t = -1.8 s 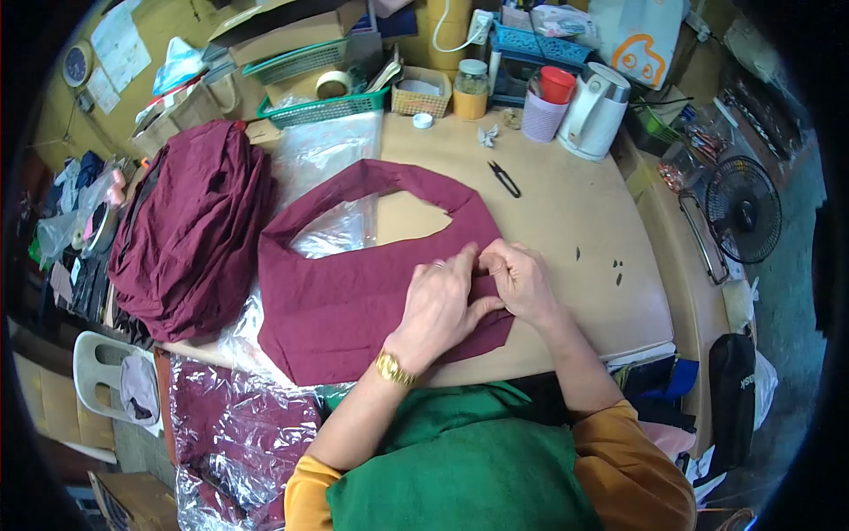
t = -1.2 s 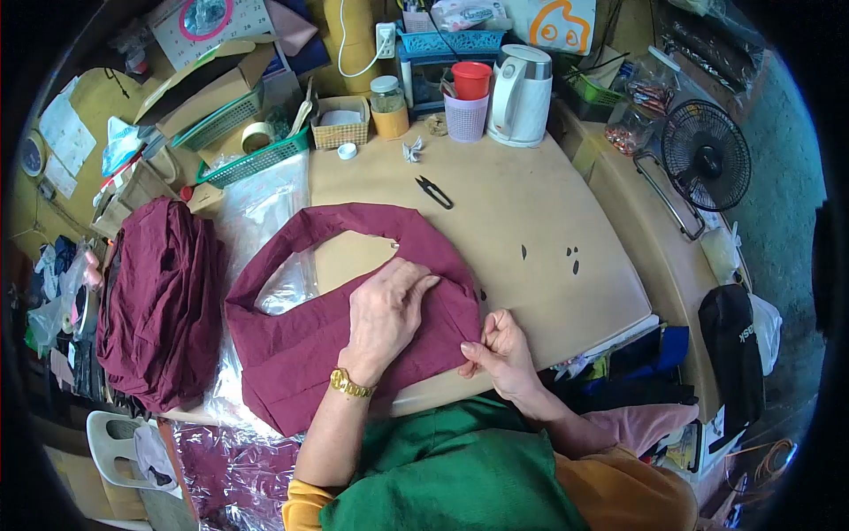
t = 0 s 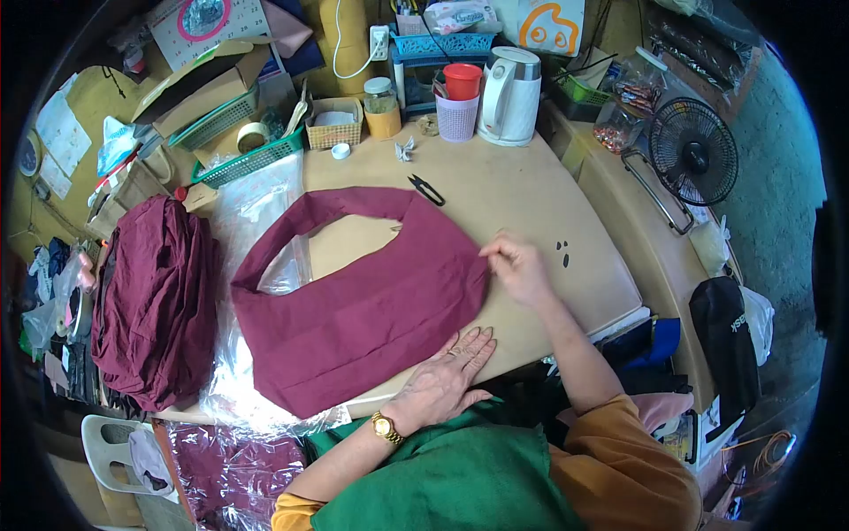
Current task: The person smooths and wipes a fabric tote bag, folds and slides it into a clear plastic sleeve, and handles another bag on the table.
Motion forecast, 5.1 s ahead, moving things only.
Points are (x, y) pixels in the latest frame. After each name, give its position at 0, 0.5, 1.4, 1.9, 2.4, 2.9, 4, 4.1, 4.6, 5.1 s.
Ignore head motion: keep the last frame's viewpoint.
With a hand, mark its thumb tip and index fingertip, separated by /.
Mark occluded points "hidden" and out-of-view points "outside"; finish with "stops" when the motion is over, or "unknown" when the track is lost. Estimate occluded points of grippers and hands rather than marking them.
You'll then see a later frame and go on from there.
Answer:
maroon fabric tote bag: (361, 312) (333, 330) (330, 342) (332, 335) (347, 328) (334, 328) (362, 323) (360, 325) (357, 322) (353, 323)
left hand: (493, 394)/(492, 342) (441, 310)/(427, 298) (433, 289)/(402, 294) (422, 288)/(405, 296) (357, 378)/(341, 342) (313, 378)/(293, 367) (422, 385)/(425, 369) (483, 389)/(483, 342) (485, 395)/(477, 335) (486, 390)/(485, 338)
right hand: (489, 261)/(481, 258) (449, 315)/(443, 306) (436, 332)/(448, 305) (444, 326)/(459, 302) (464, 312)/(450, 289) (443, 316)/(440, 299) (446, 295)/(449, 286) (444, 308)/(448, 298) (466, 273)/(466, 267) (463, 295)/(449, 282)

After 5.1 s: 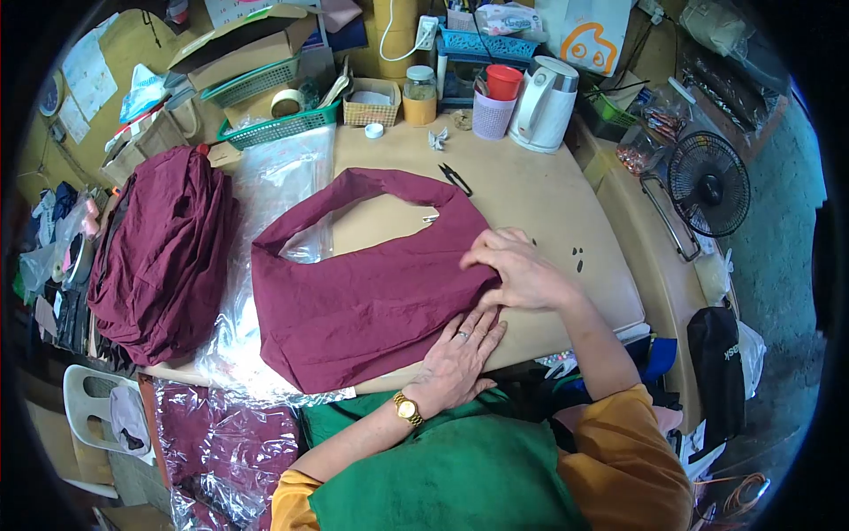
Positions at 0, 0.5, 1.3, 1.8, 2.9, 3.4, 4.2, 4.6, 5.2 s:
maroon fabric tote bag: (374, 295) (375, 298) (394, 300) (391, 292) (381, 290) (383, 280) (382, 281) (388, 305) (393, 315)
left hand: (494, 378)/(501, 326) (295, 360)/(287, 352) (283, 329)/(279, 340) (291, 323)/(280, 322) (294, 362)/(297, 358) (305, 360)/(303, 349) (357, 329)/(326, 292) (338, 343)/(309, 310) (422, 331)/(402, 287)
right hand: (487, 281)/(477, 265) (493, 283)/(489, 275) (503, 245)/(506, 237) (546, 261)/(571, 228) (502, 288)/(500, 285) (508, 277)/(504, 275) (437, 304)/(438, 254) (444, 315)/(447, 261) (445, 147)/(439, 140)

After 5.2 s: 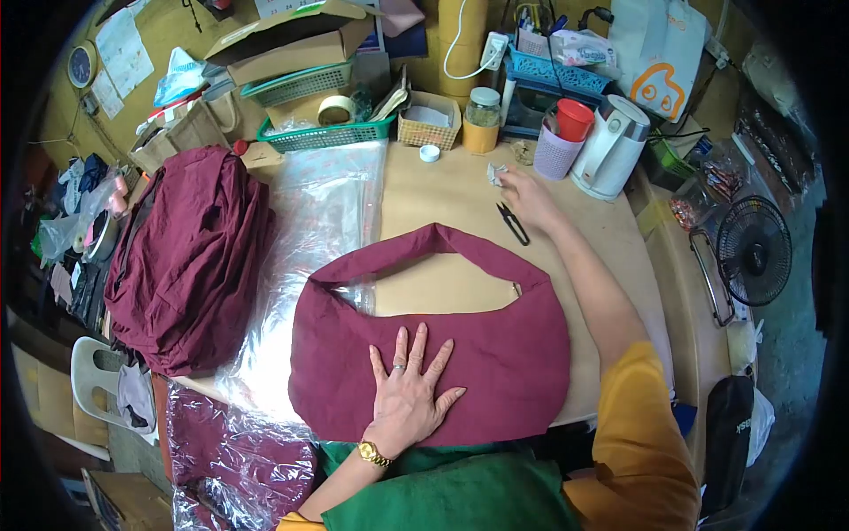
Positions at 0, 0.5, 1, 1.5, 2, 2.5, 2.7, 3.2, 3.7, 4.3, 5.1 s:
small white wiping cloth: (497, 175) (453, 279) (430, 324) (424, 322) (409, 321) (443, 320) (458, 321) (419, 337) (461, 213) (433, 185) (428, 335)
left hand: (462, 391)/(447, 343) (462, 387)/(447, 342) (460, 386)/(443, 344) (460, 389)/(443, 346) (458, 389)/(442, 346) (456, 388)/(441, 342) (441, 349)/(426, 305) (439, 391)/(424, 351) (441, 390)/(426, 346) (437, 384)/(420, 337) (438, 381)/(425, 345)
right hand: (507, 187)/(501, 179) (451, 282)/(445, 277) (442, 329)/(435, 326) (429, 323)/(423, 320) (418, 323)/(413, 320) (447, 325)/(442, 322) (466, 323)/(461, 321) (427, 335)/(424, 336) (453, 215)/(453, 211) (430, 169)/(434, 173) (434, 332)/(428, 333)

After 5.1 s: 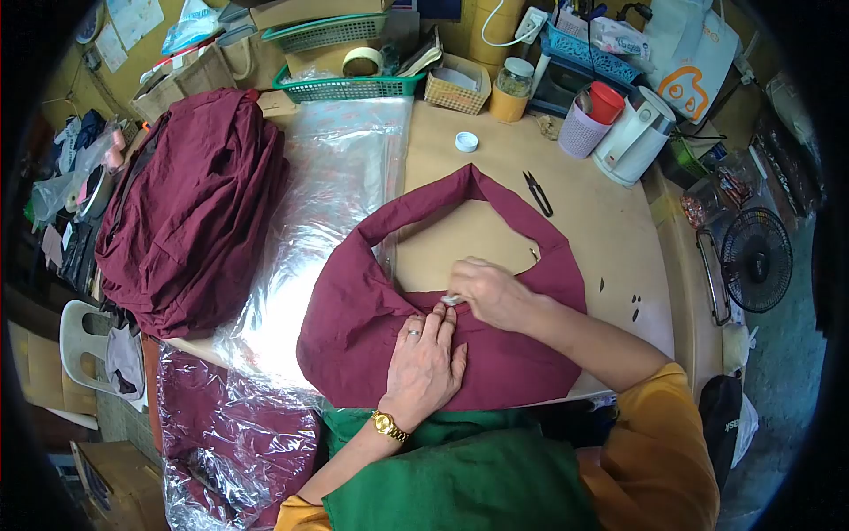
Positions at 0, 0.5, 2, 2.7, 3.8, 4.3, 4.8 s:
maroon fabric tote bag: (444, 339) (444, 337) (446, 338) (441, 353) (475, 368) stops
small white wiping cloth: (452, 299) (450, 301) (445, 302) (451, 316) (404, 313) (403, 290) (412, 264)
left hand: (463, 348)/(452, 308) (462, 348)/(449, 311) (466, 352)/(454, 312) (375, 265)/(374, 254) (409, 341)/(387, 267) (405, 336)/(376, 262) (410, 325)/(414, 281)
right hand: (460, 295)/(454, 296) (460, 295)/(453, 295) (452, 300)/(450, 293) (461, 319)/(459, 319) (404, 311)/(403, 304) (412, 289)/(408, 287) (415, 258)/(419, 256)

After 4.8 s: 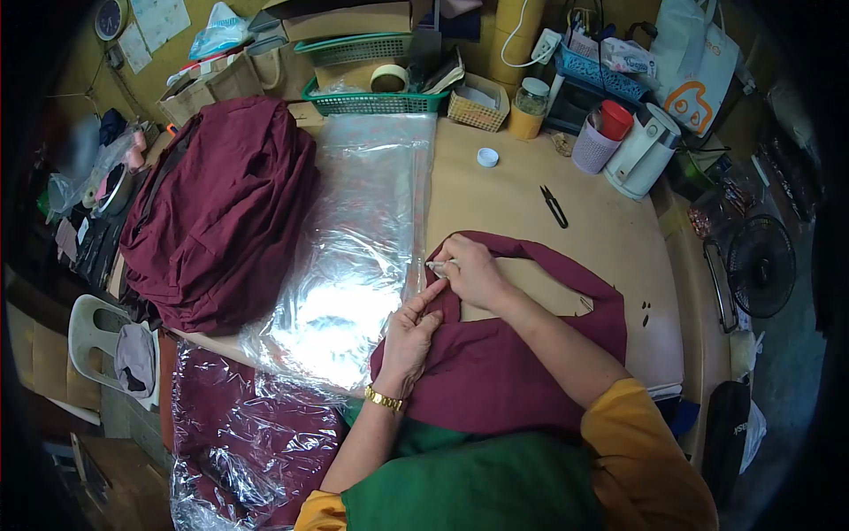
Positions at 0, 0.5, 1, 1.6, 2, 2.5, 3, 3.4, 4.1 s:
maroon fabric tote bag: (497, 362) (497, 361) (499, 364) (498, 366) (498, 365) (497, 364) (497, 362) (478, 352) (413, 330)
small white wiping cloth: (439, 268) (448, 291) (437, 304) (439, 315) (424, 314) (447, 295) (441, 285) (581, 232) hidden
left hand: (437, 326)/(441, 284) (436, 329)/(436, 277) (436, 329)/(430, 277) (435, 331)/(432, 277) (434, 327)/(427, 274) (443, 322)/(438, 270) (439, 317)/(430, 265) (431, 281)/(433, 256) (496, 289)/(506, 261)
right hand: (443, 263)/(446, 261) (454, 285)/(460, 285) (441, 299)/(447, 299) (453, 308)/(446, 304) (436, 311)/(437, 312) (457, 298)/(459, 296) (448, 283)/(451, 283) (585, 234)/(577, 226) (494, 202)/(499, 203)

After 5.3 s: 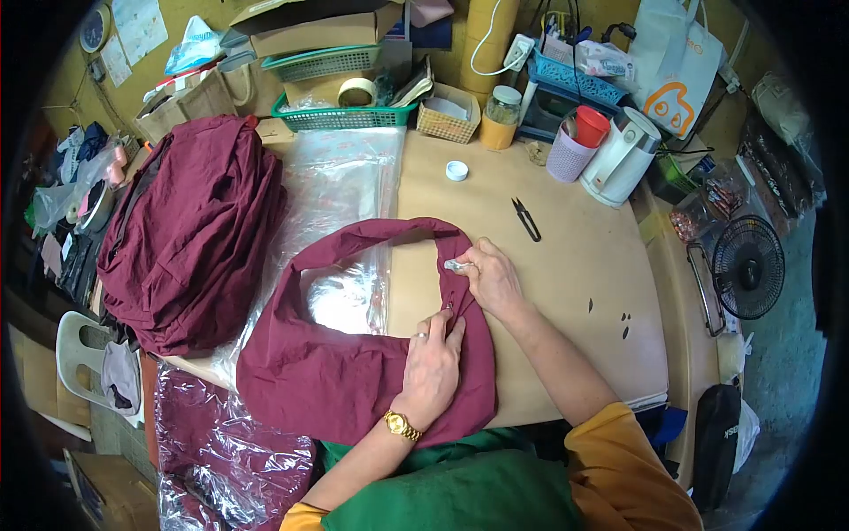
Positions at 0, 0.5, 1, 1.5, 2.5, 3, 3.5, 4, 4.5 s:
maroon fabric tote bag: (369, 365) (366, 367) (367, 366) (371, 353) (426, 345) (453, 349) (464, 352) (466, 349) (468, 344)
small white wiping cloth: (456, 265) (451, 260) (437, 296) (476, 196) hidden hidden (480, 203) stops
black thread snips: (527, 220) (527, 220) (527, 220) (489, 173) (495, 178) stops
left hand: (447, 351)/(460, 317) (453, 349)/(460, 318) (450, 348)/(457, 319) (451, 332)/(459, 290) (301, 392)/(311, 373) (329, 398)/(310, 360) (310, 310)/(304, 308) (316, 306)/(303, 319) (349, 324)/(321, 289)
right hand: (461, 266)/(462, 263) (460, 259)/(462, 261) (448, 298)/(449, 296) (480, 199)/(490, 180) (546, 326)/(550, 322) (576, 372)/(572, 360) (564, 278)/(577, 281) (594, 295)/(603, 299) (501, 360)/(520, 304)

